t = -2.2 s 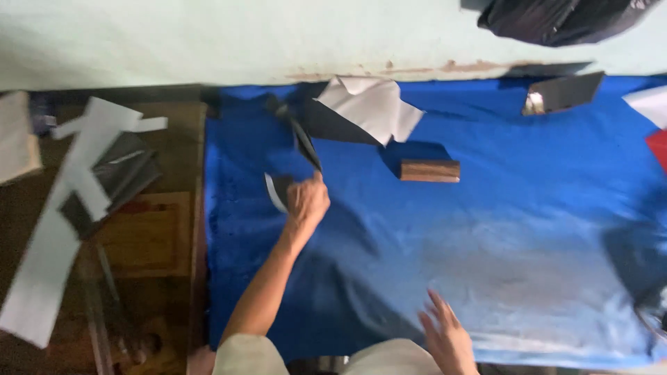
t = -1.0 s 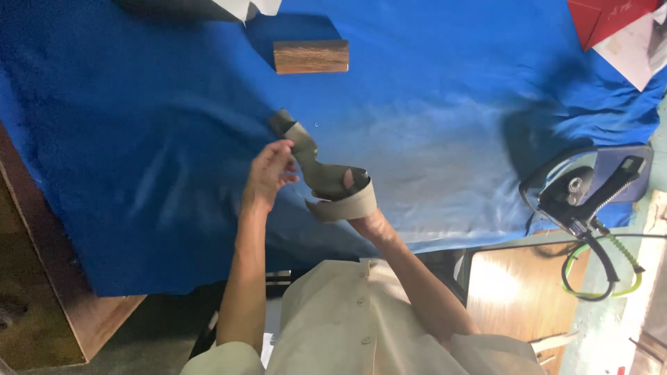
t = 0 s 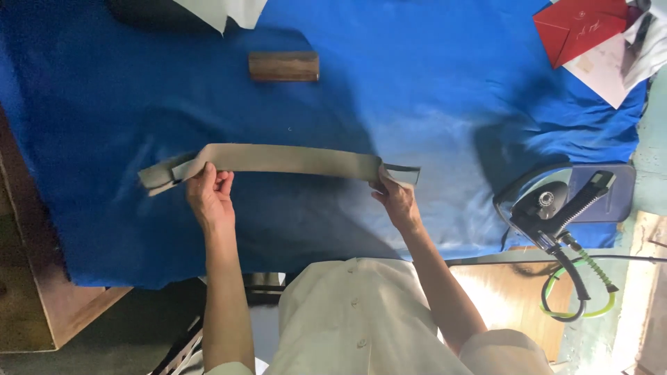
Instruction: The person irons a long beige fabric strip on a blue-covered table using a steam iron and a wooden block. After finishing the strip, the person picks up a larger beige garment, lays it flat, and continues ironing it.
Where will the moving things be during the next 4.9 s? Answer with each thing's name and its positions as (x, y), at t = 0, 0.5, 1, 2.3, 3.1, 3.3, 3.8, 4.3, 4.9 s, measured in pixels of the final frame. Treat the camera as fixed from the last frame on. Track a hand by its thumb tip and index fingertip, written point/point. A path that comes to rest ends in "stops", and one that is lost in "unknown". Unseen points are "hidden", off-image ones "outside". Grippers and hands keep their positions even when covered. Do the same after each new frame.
long beige fabric strip: (287, 158) (268, 168) (262, 163) (258, 162) (269, 163) (274, 166) (275, 180) stops
steam iron: (550, 204) (550, 204) (550, 204) (394, 209) (367, 204) (360, 188) (352, 179) (350, 178) (350, 194)
left hand: (208, 163)/(206, 168) (340, 206)/(346, 206) (371, 194)/(362, 200) (359, 192)/(353, 181) (188, 151)/(168, 163) (184, 157)/(184, 169) (185, 190)/(181, 196) (188, 190)/(182, 195) (185, 195)/(181, 199)
right hand: (382, 167)/(379, 171) (380, 191)/(374, 209) (540, 181)/(550, 182) (379, 238)/(398, 224) (350, 242)/(372, 218) (339, 222)/(368, 204) (331, 205)/(363, 193) (328, 203)/(357, 194) (333, 239)/(355, 213)

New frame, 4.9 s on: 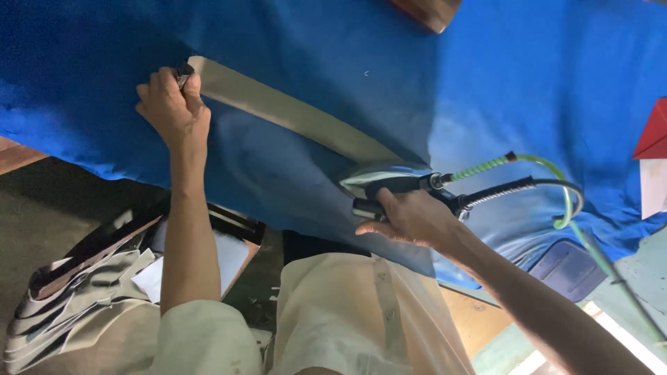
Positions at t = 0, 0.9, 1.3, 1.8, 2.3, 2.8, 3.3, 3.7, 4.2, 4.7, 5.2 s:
long beige fabric strip: (307, 121) (301, 125) (290, 126) (295, 126) (293, 129) (264, 122) (258, 121) (238, 119) (240, 116) (284, 137) (289, 132)
steam iron: (394, 187) (363, 168) (350, 147) (351, 143) (343, 163) (306, 129) (301, 140) (279, 126) (263, 142) (246, 104) (350, 162)
left hand: (189, 84)/(182, 87) (183, 98)/(179, 104) (181, 110)/(177, 115) (184, 104)/(174, 112) (183, 105)/(171, 112) (179, 117)/(177, 125) (170, 116)/(176, 125) (170, 117)/(176, 128) (163, 119)/(171, 130) (176, 118)/(174, 130) (182, 114)/(170, 125)
right hand: (358, 231)/(390, 211) (332, 217)/(360, 193) (328, 185)/(360, 166) (327, 177)/(362, 162) (313, 209)/(342, 183) (281, 170)/(316, 154) (270, 183)/(308, 161) (252, 172)/(293, 146) (236, 197)/(268, 164) (206, 132)/(252, 125) (314, 176)/(350, 169)

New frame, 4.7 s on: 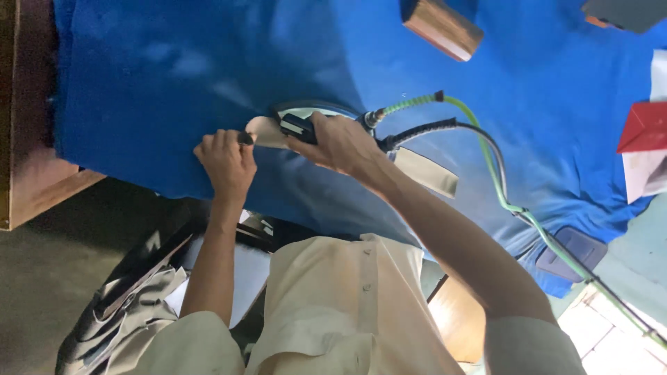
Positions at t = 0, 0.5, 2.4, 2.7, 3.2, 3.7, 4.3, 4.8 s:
long beige fabric strip: (339, 149) (345, 145) (344, 140) (344, 140) (344, 140) (344, 140) (344, 140) (323, 143)
steam iron: (325, 123) (420, 172) (322, 132) (306, 121) (401, 176) (429, 167) (389, 144) (390, 137)
wooden block: (443, 28) (443, 28) (373, 3) (231, 48) (305, 162) (317, 90) (293, 58) (293, 58)
left hand: (245, 137)/(243, 148) (257, 134)/(240, 144) (386, 28)/outside (269, 63)/(247, 8) (323, 174)/(335, 151) (346, 112)/(351, 80) (212, 140)/(210, 154) (237, 130)/(224, 148)
right hand: (289, 148)/(321, 140) (378, 180)/(401, 173) (251, 153)/(280, 143) (251, 159)/(285, 146) (375, 214)/(395, 196) (399, 187)/(423, 182) (358, 188)/(384, 172) (358, 164)/(386, 162)

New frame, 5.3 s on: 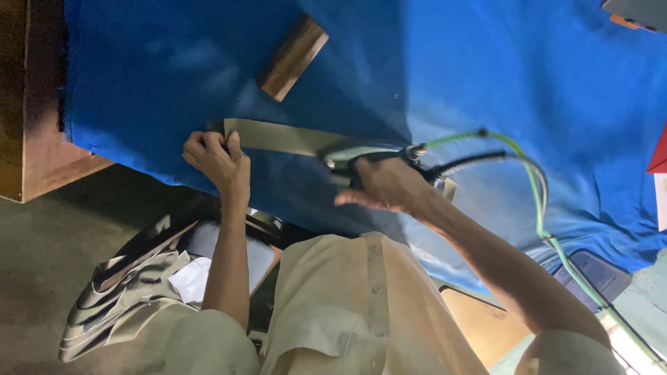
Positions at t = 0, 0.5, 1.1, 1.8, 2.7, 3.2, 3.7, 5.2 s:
long beige fabric strip: (318, 144) (295, 140) (336, 147) (336, 147) (336, 147) (336, 149) (360, 145) (364, 156)
steam iron: (373, 167) (341, 140) (444, 189) (484, 214) (579, 294) stops
wooden block: (293, 57) (293, 57) (297, 45) (399, 184) (475, 190) (499, 143) stops
left hand: (233, 132)/(223, 144) (235, 133)/(221, 143) (321, 59)/(301, 21) (405, 196)/(430, 183) (462, 199)/(502, 199) (380, 172)/(373, 140) (416, 197)/(424, 176) (439, 211)/(424, 204)
right hand: (338, 197)/(368, 176) (303, 174)/(337, 156) (417, 190)/(435, 194) (481, 195)/(473, 216) (634, 282)/(596, 293) (442, 204)/(459, 198) (461, 244)/(469, 240) (457, 238)/(460, 244)

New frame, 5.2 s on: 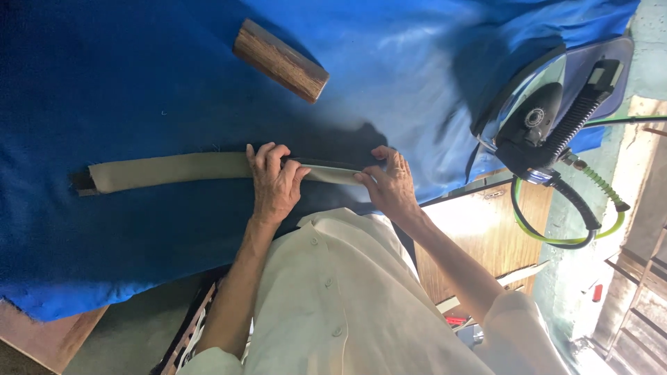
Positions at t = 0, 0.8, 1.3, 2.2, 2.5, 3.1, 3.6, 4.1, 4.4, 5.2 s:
long beige fabric strip: (231, 165) (230, 164) (220, 165) (213, 165) stops
steam iron: (540, 123) (540, 123) (540, 123) (541, 122) (511, 143) (400, 191) (377, 184) (371, 186) stops
left hand: (311, 169)/(297, 171) (311, 165)/(294, 158) (336, 176)/(321, 173) (352, 168)/(319, 173) (352, 169)/(320, 171) (348, 169)/(319, 165) (315, 164)/(300, 162) (302, 165)/(293, 166) (300, 163)/(285, 170) (300, 161)/(281, 169)
right hand: (356, 174)/(367, 175) (358, 173)/(369, 175) (355, 173)/(368, 178) (558, 92)/(562, 111) (522, 129)/(515, 166) (400, 226)/(405, 215) (373, 225)/(386, 216) (371, 220)/(381, 215) (375, 224)/(382, 217) (369, 222)/(378, 215)

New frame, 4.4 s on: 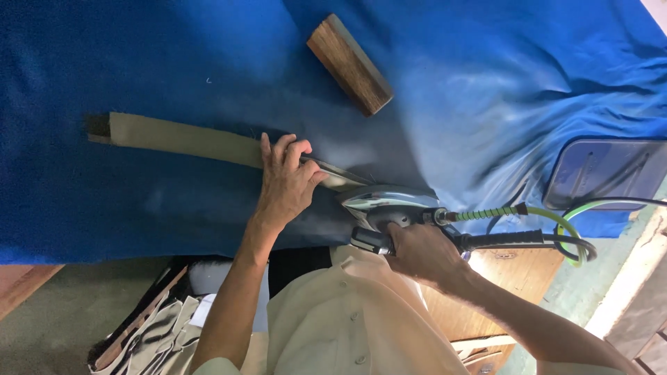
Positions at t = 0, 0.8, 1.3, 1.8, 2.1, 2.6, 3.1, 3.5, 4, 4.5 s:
long beige fabric strip: (242, 149) (240, 149) (233, 148) (230, 147) (230, 147) (225, 145) (223, 145) (219, 142) (215, 145) (224, 144)
steam iron: (392, 211) (388, 210) (375, 200) (376, 207) (364, 197) (382, 211) (359, 189) (381, 204) (360, 189) (356, 187)
left hand: (329, 172)/(312, 175) (332, 170)/(308, 172) (320, 163)/(297, 164) (310, 160)/(290, 163) (308, 159)/(287, 160) (301, 157)/(283, 162) (296, 157)/(277, 157) (289, 156)/(276, 161) (286, 155)/(270, 159) (304, 127)/(293, 111)
right hand: (389, 257)/(398, 251) (383, 253)/(393, 248) (371, 243)/(379, 238) (375, 246)/(383, 240) (363, 237)/(369, 231) (377, 257)/(392, 242) (356, 230)/(367, 220) (382, 247)/(390, 235) (357, 231)/(366, 220) (340, 222)/(351, 208)

